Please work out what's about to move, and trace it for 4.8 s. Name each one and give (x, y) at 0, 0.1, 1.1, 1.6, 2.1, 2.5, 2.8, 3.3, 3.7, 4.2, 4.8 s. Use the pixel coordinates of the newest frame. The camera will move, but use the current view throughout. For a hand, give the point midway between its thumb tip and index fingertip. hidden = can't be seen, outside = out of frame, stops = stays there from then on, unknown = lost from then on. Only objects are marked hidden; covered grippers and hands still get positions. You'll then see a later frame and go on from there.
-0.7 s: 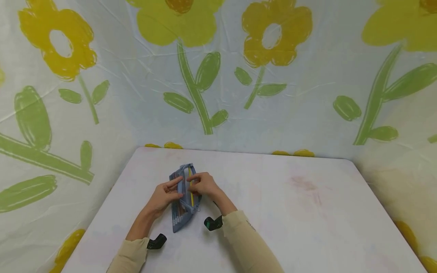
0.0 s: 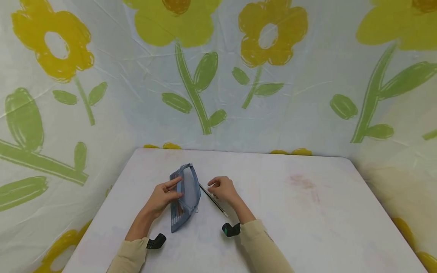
dark green paintbrush: (213, 200) (213, 200) (215, 203) (217, 197) (208, 194) (199, 190) (196, 190) (192, 191) (191, 191) hidden hidden
right hand: (215, 187) (218, 189) (217, 199) (220, 193) (209, 188) (202, 186) (200, 185) (196, 182) (195, 183) (194, 186) (201, 186)

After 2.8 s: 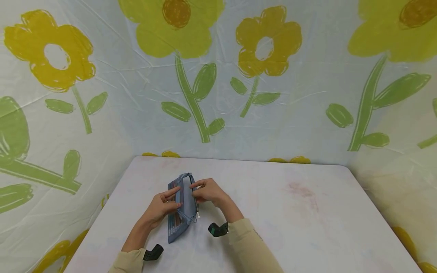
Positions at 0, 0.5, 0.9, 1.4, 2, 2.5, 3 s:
left hand: (188, 196) (188, 196) (188, 197) (187, 196) (188, 196) (190, 197) (201, 196)
right hand: (198, 192) (195, 190) (193, 191) (193, 194) (199, 193) (215, 194) (249, 190)

